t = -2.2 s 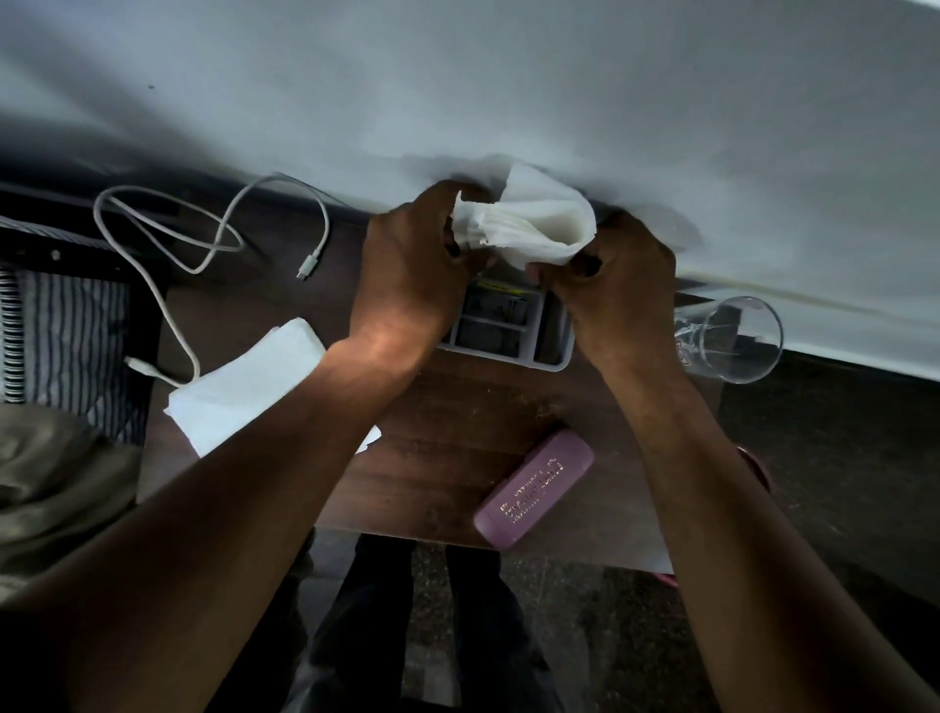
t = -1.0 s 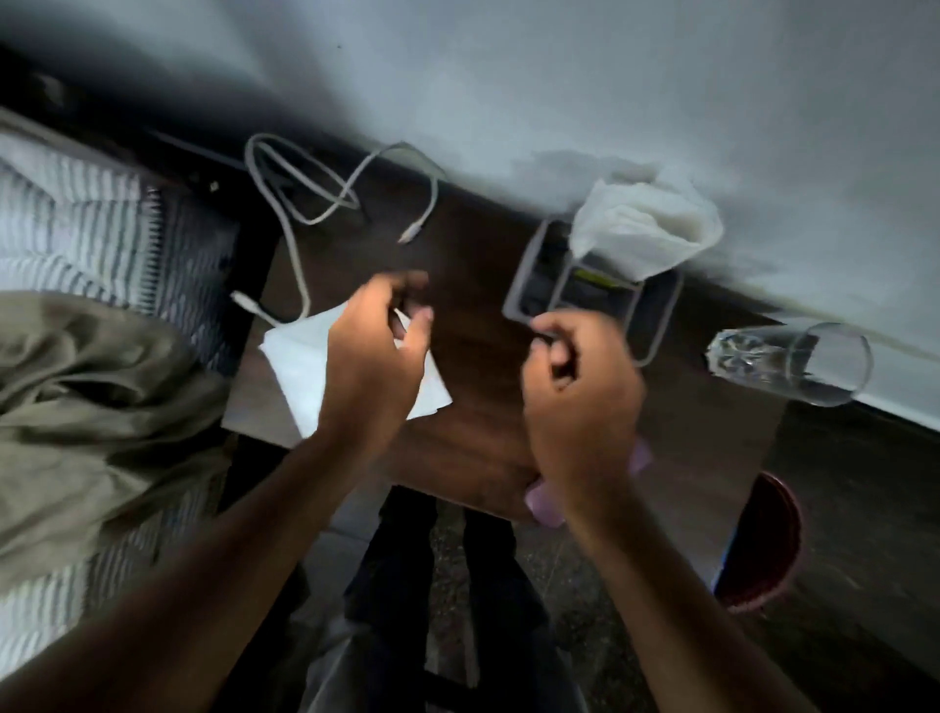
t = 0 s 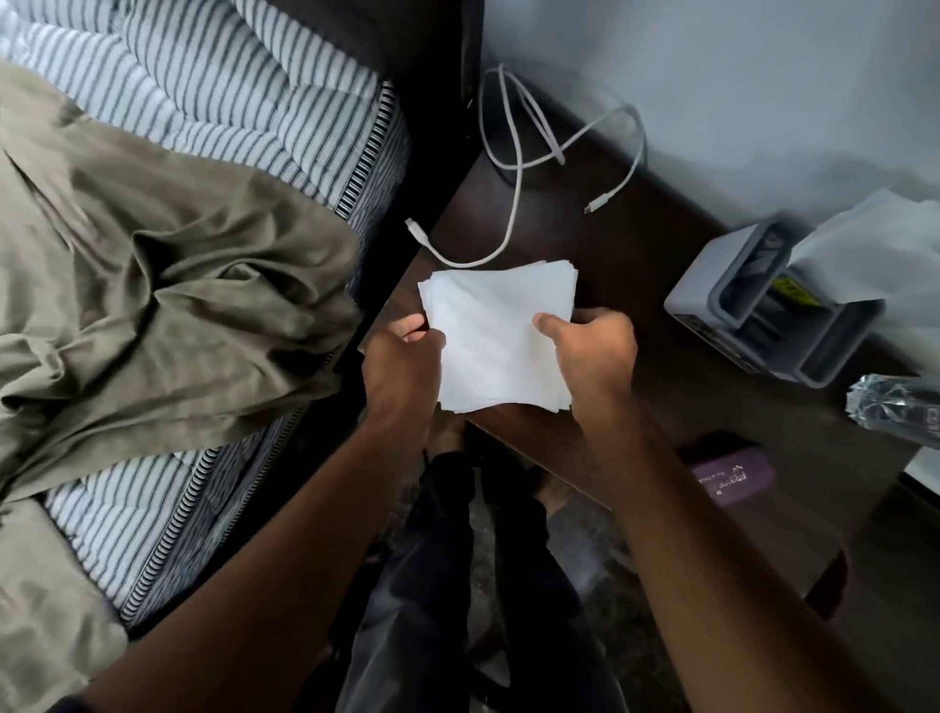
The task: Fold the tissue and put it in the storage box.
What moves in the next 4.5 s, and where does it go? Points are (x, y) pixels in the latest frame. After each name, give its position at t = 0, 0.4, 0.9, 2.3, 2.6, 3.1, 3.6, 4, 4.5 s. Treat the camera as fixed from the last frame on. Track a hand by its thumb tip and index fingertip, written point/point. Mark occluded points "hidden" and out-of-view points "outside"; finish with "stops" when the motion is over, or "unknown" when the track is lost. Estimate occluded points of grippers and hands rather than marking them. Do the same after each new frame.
white tissue stack: (496, 335) (516, 344) (515, 345) (685, 358) (718, 377) (850, 327) (867, 272) (829, 299) (815, 324)
left hand: (434, 336)/(421, 318) (468, 352)/(452, 329) (496, 330)/(507, 355) (690, 336)/(679, 325) (720, 356)/(724, 342) (819, 340)/(810, 317) (821, 276)/(792, 276) (784, 320)/(754, 299) (751, 333)/(777, 288)
right hand: (533, 312)/(552, 324) (555, 350)/(576, 330) (534, 368)/(543, 338) (661, 379)/(663, 357) (731, 379)/(722, 382) (797, 378)/(813, 367) (822, 317)/(834, 316) (797, 339)/(815, 338) (800, 342)/(827, 346)

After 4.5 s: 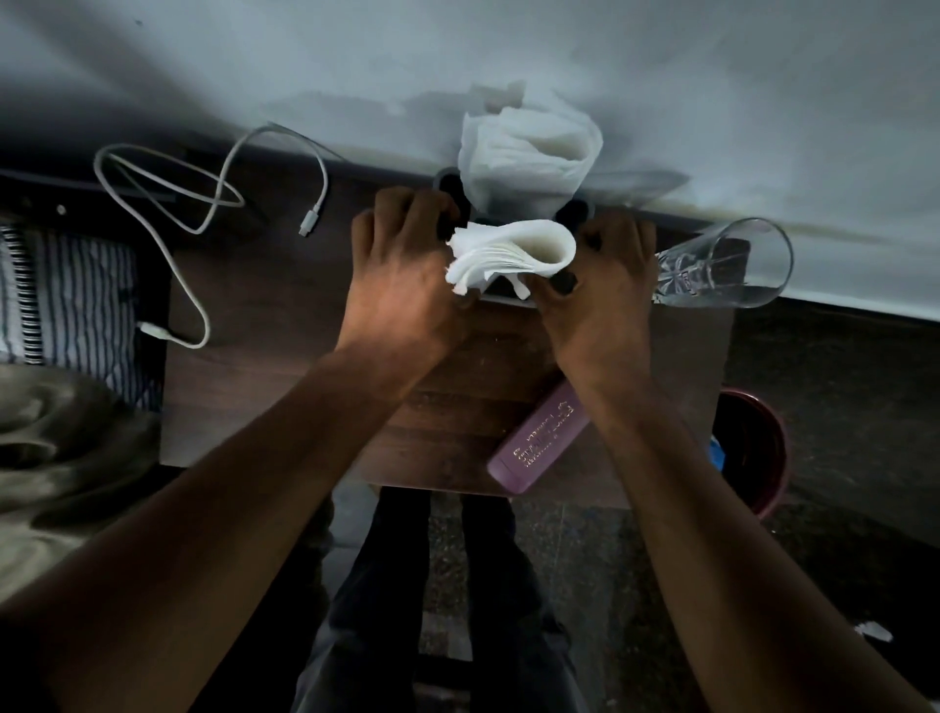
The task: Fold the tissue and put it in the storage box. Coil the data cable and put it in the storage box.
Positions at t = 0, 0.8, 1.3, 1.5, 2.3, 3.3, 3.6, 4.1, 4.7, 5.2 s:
white data cable: (201, 203) (201, 203) (201, 203) (201, 203) (201, 203) (201, 203) (209, 212) (248, 255) (396, 313) (342, 331)
left hand: (474, 287)/(459, 238) (482, 286)/(454, 229) (473, 269)/(445, 245) (474, 279)/(451, 242) (407, 300)/(389, 263) (172, 365)/(181, 338) (212, 345)/(202, 314) outside (344, 341)/(337, 401) (239, 225)/(244, 259)
right hand: (522, 273)/(549, 265) (515, 279)/(550, 246) (505, 280)/(532, 255) (502, 282)/(535, 252) (498, 333)/(483, 314) (241, 325)/(191, 299) (182, 314)/(195, 314) (216, 293)/(273, 329) (334, 398)/(373, 390) (345, 380)/(327, 426)

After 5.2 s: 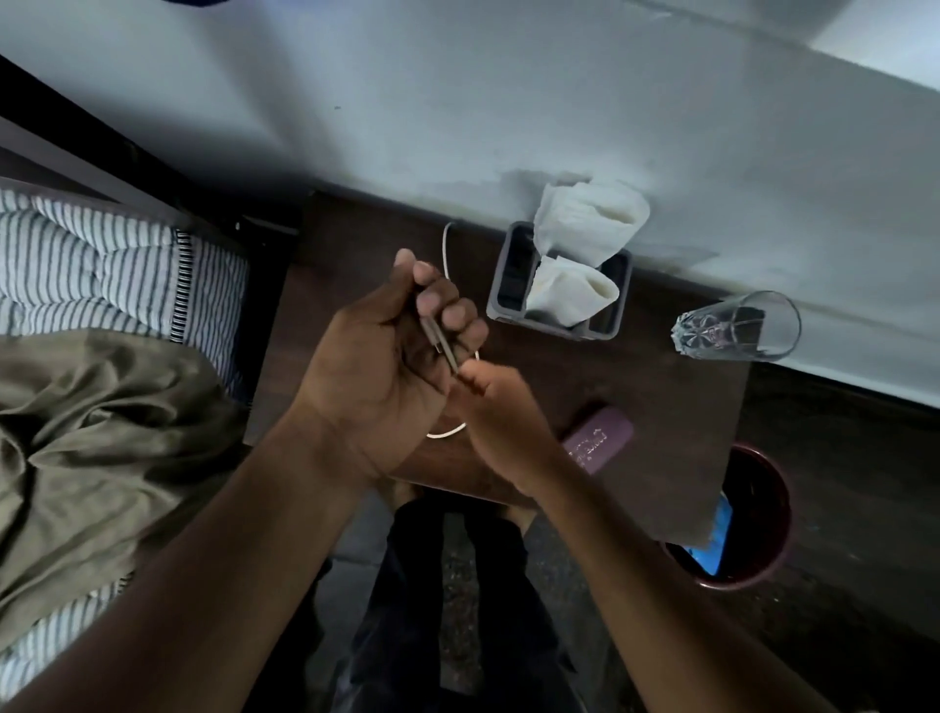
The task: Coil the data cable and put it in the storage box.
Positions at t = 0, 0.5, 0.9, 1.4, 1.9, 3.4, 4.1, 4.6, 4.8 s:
white data cable: (442, 341) (386, 274) (449, 384) (354, 291) (458, 362) (468, 389) (538, 271) (524, 260) (509, 243)
left hand: (418, 252)/(436, 274) (372, 197)/(418, 200) (454, 350)/(410, 435) (396, 266)/(396, 306) (474, 381)/(483, 417) (523, 313)/(491, 384) (483, 266)/(475, 240) (502, 271)/(511, 254) (512, 270)/(508, 275)
right hand: (439, 381)/(431, 412) (409, 403)/(422, 444) (454, 348)/(456, 322) (387, 442)/(414, 463) (448, 456)/(473, 458) (503, 343)/(483, 350) (567, 231)/(564, 242) (548, 206)/(550, 236) (526, 205)/(537, 220)

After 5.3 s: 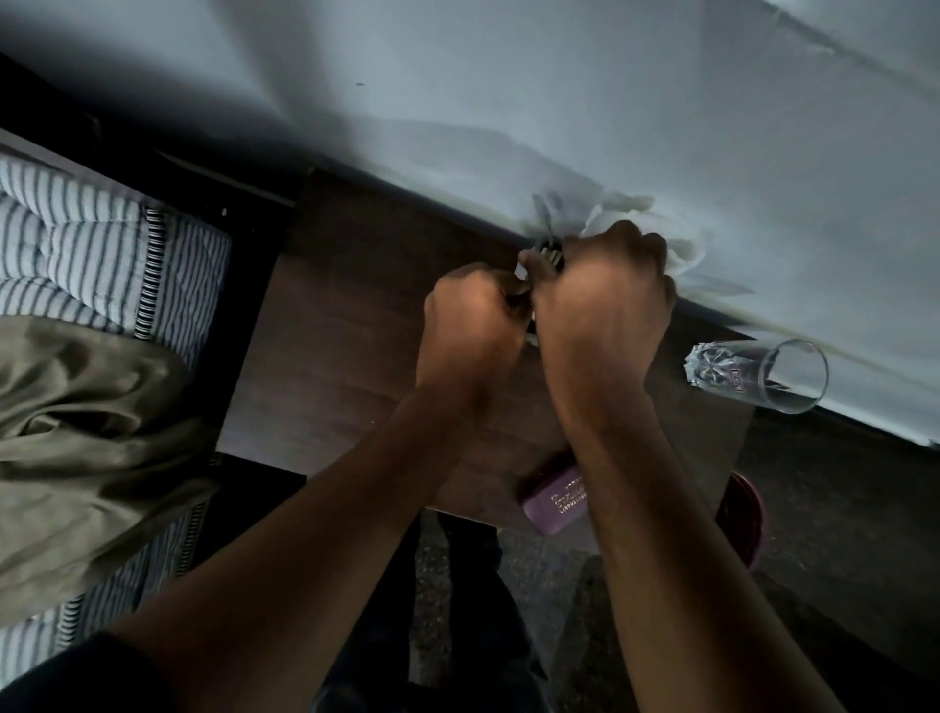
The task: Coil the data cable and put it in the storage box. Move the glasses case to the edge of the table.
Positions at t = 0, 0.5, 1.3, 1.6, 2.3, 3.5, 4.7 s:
white data cable: (545, 262) (543, 289) (536, 300) stops
purple glasses case: (561, 497) (561, 497) (589, 489) (586, 484) (421, 379) (393, 260) (394, 268)
left hand: (532, 269)/(523, 306) (527, 309)/(505, 299) (552, 516)/(522, 474) (529, 505)/(515, 490) (349, 367)/(343, 363) (336, 247)/(326, 237) (390, 245)/(362, 191)
right hand: (530, 245)/(579, 254) (647, 402)/(648, 385) (593, 482)/(647, 472) (607, 462)/(633, 433) (489, 378)/(508, 365) (436, 291)/(453, 297) (357, 307)/(421, 234)

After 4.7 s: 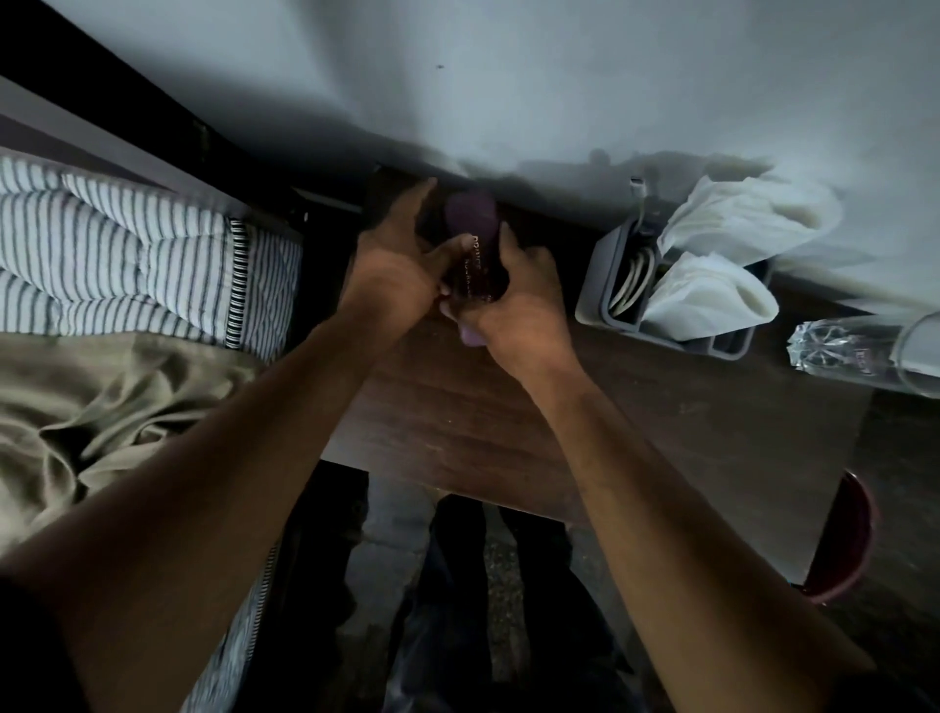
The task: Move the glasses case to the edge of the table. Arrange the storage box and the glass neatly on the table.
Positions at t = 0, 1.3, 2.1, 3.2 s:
gray storage box: (671, 294) (671, 294) (666, 302) (649, 296)
left hand: (467, 238)/(434, 184) (501, 298)/(526, 293) (601, 279)/(620, 267) (624, 315)/(580, 271)
right hand: (436, 305)/(495, 225) (590, 354)/(578, 317) (773, 303)/(699, 340) (821, 359)/(913, 350)

